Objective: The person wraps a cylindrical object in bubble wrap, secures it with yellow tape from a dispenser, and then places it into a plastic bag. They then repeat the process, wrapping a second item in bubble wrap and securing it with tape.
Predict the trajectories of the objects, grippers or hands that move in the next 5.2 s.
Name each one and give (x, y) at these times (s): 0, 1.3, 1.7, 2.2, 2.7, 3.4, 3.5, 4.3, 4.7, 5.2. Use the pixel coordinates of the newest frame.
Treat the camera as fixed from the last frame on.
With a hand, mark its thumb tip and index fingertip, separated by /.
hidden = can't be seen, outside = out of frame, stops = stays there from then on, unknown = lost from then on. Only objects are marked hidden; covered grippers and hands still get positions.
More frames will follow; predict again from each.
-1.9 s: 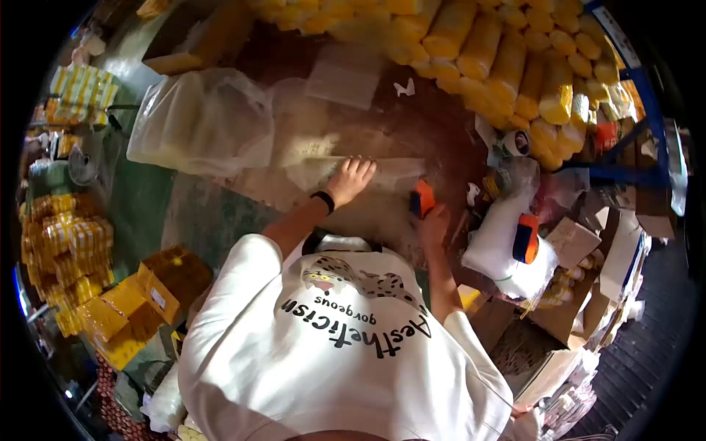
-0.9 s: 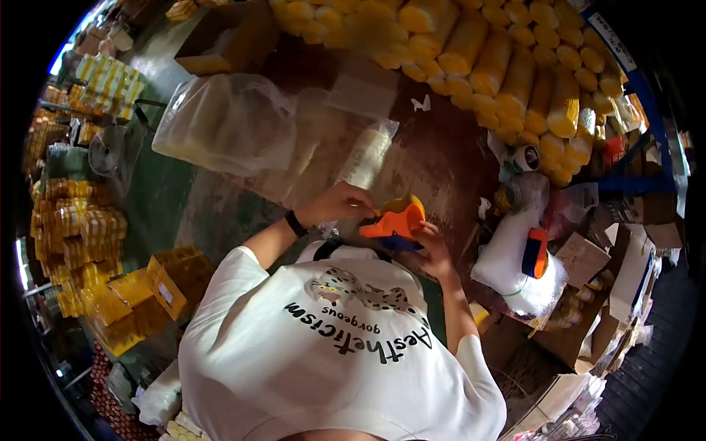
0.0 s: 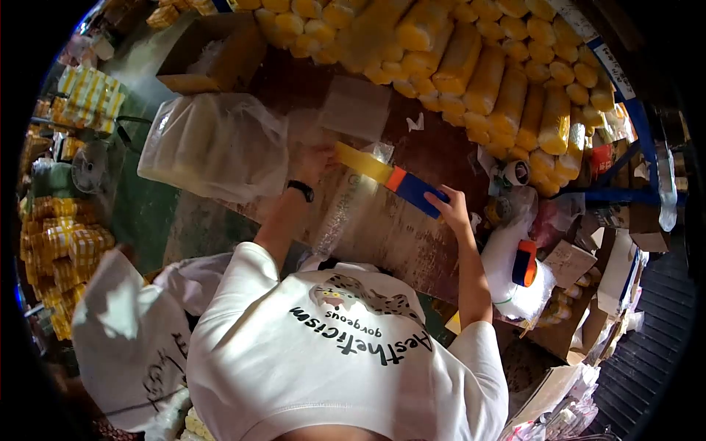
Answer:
bubble-wrapped cylinder: (351, 198) (351, 198) (351, 198) (356, 200) (353, 186) (343, 189) (338, 178) (337, 173) (338, 174) (322, 176)
orange and blue tape dispenser: (416, 191) (448, 228) (445, 233) stops
strip of yellow tape: (363, 162) (437, 248) (416, 224) (453, 200) (395, 168) (416, 153) (422, 167) (425, 171) (405, 156) (376, 169)
left hand: (333, 147)/(335, 147) (437, 225)/(436, 217) (408, 200)/(404, 193) (359, 202)/(349, 178) (364, 199)/(368, 189) (340, 209)/(341, 186) (323, 196)/(328, 180) (360, 186)/(378, 174) (361, 190)/(376, 176) (363, 187)/(370, 173)
right hand: (428, 194)/(432, 196) (440, 232)/(454, 228) (427, 239)/(424, 235) (414, 208)/(440, 200) (362, 185)/(385, 177) (393, 165)/(423, 148) (401, 174)/(421, 166) (412, 180)/(423, 171) (422, 150)/(410, 148) (386, 162)/(378, 163)

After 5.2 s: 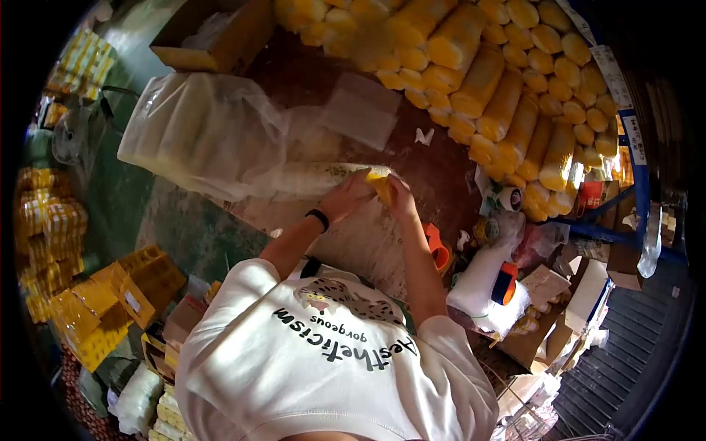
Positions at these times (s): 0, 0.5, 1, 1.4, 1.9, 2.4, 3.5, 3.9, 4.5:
strip of yellow tape: (381, 183) (393, 187) (386, 185) (387, 186) (430, 184) (401, 213) (401, 386) (441, 350) (450, 323)
left hand: (365, 199)/(373, 186) (370, 198)/(371, 178) (374, 181)/(371, 176) (371, 180)/(371, 178) (366, 173)/(368, 170) (363, 172)/(368, 183) (404, 378)/(416, 382) (419, 341)/(439, 340) (432, 302)/(454, 306)
right hand: (392, 177)/(383, 177) (404, 177)/(393, 177) (397, 176)/(386, 174) (398, 175)/(386, 175) (441, 175)/(431, 173) (420, 210)/(401, 204) (412, 398)/(421, 388) (438, 363)/(448, 359) (452, 335)/(460, 325)

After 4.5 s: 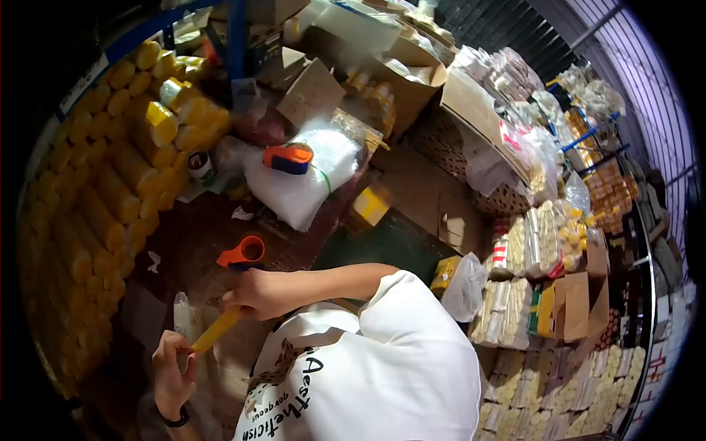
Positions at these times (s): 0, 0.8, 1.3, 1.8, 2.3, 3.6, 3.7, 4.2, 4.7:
bubble-wrapped cylinder: (190, 358) (190, 358) (190, 358) (190, 358) (187, 345) (203, 341) (203, 342) (203, 339) (191, 344)
orange and blue tape dispenser: (243, 255) (243, 255) (243, 255) (243, 255) (243, 255) (243, 255) (243, 255) (243, 255) (232, 268)
strip of yellow tape: (217, 329) (179, 330) (178, 318) (188, 319) (179, 320) (198, 312) (199, 316) (207, 311) (196, 322)
left hand: (191, 356)/(184, 344) (158, 332)/(147, 320) (163, 314)/(154, 307) (172, 320)/(160, 311) (199, 336)/(166, 319) (206, 360)/(197, 355) (210, 360)/(198, 356) (212, 361)/(196, 355) (196, 349)/(181, 345)
right hand: (245, 312)/(226, 311) (199, 328)/(192, 312) (191, 319)/(194, 317) (201, 320)/(204, 321) (204, 318)/(205, 308) (218, 313)/(200, 315) (220, 314)/(201, 318) (256, 305)/(235, 304) (250, 284)/(248, 274)

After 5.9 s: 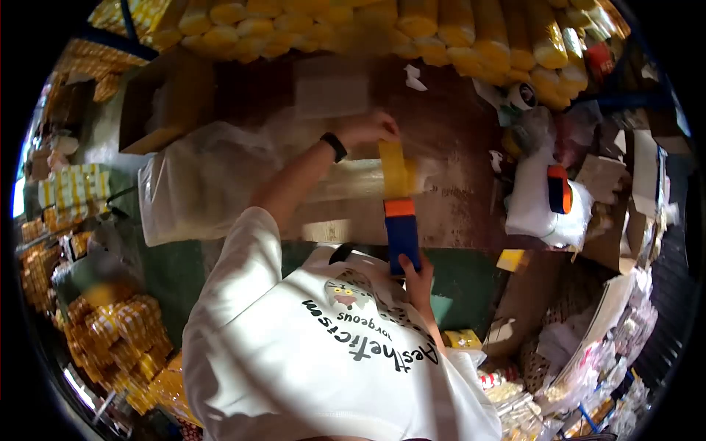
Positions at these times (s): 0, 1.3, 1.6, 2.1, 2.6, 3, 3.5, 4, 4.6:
bubble-wrapped cylinder: (359, 179) (359, 179) (359, 179) (368, 161) (362, 151) (364, 177) (361, 169) (349, 150) (345, 146)
orange and blue tape dispenser: (402, 233) (410, 233) (408, 230) (407, 201) (406, 196) (413, 205) (412, 225) (403, 164) (413, 193)
left hand: (398, 139)/(395, 137) (412, 153)/(409, 150) (408, 159)/(410, 150) (368, 185)/(385, 157) (369, 169)/(379, 133) (376, 197)/(384, 170) (367, 189)/(377, 151) (355, 169)/(368, 135) (353, 160)/(355, 124)
right hand: (401, 254)/(403, 252) (415, 249)/(412, 251) (408, 245)/(408, 248) (408, 210)/(412, 213) (407, 205)/(410, 212) (418, 210)/(420, 223) (413, 233)/(420, 237) (405, 164)/(415, 181) (415, 197)/(427, 208)

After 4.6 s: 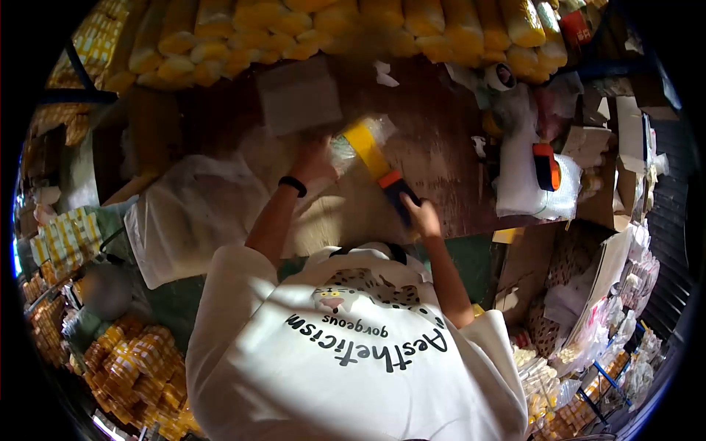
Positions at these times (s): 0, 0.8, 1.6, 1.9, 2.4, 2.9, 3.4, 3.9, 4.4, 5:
bubble-wrapped cylinder: (324, 162) (326, 183) (331, 215) (328, 212) (329, 210) (345, 199) (348, 206) (348, 206) (348, 206) (327, 179)
orange and blue tape dispenser: (399, 196) (389, 189) (385, 213) (385, 215) (405, 198) (465, 236) (428, 274) (376, 271) (360, 248) (343, 222)
left hand: (335, 174)/(330, 136) (353, 188)/(352, 147) (353, 216)/(346, 173) (347, 214)/(340, 168) (350, 216)/(333, 171) (376, 217)/(388, 199) (409, 271)/(410, 264) (322, 195)/(319, 193) (324, 185)/(324, 165) (325, 208)/(309, 168)
right hand: (402, 200)/(416, 207) (385, 172)/(398, 182) (391, 195)/(397, 200) (390, 204)/(401, 207) (378, 189)/(388, 186) (459, 259)/(466, 248) (434, 299)/(442, 279) (387, 285)/(390, 271) (362, 258)/(374, 262) (343, 227)/(360, 233)

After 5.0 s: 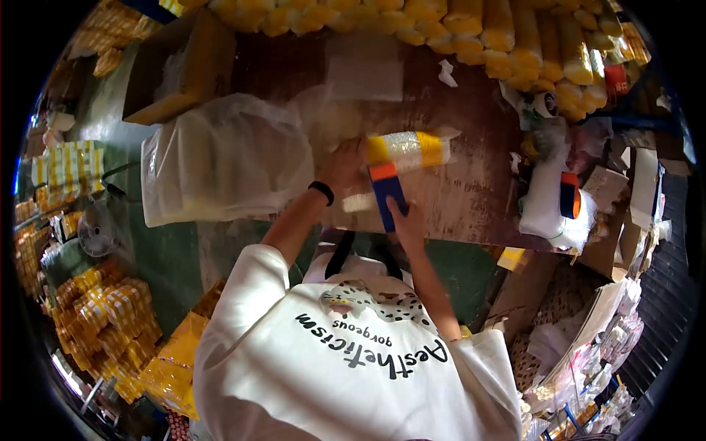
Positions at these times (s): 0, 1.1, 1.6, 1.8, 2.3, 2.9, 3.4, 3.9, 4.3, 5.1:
bubble-wrapped cylinder: (378, 151) (377, 147) (373, 156) (370, 149) (368, 153) (369, 158) (363, 159) (368, 162) (369, 163) (360, 161)
orange and blue tape dispenser: (388, 194) (402, 216) (400, 191) (390, 183) (391, 186) (391, 184) (396, 198) (398, 192) (400, 191) (383, 183)
left hand: (368, 180)/(363, 136) (370, 171)/(365, 132) (362, 179)/(362, 140) (359, 177)/(355, 135) (363, 175)/(357, 135) (364, 188)/(355, 150) (360, 179)/(349, 143) (366, 184)/(358, 145) (366, 181)/(362, 150) (362, 181)/(347, 136)
right hand: (390, 199)/(401, 211) (405, 217)/(415, 227) (400, 191)/(416, 204) (391, 185)/(406, 196) (388, 177)/(404, 187) (392, 179)/(412, 195) (401, 200)/(417, 210) (396, 187)/(412, 194) (396, 185)/(413, 192) (379, 177)/(395, 185)

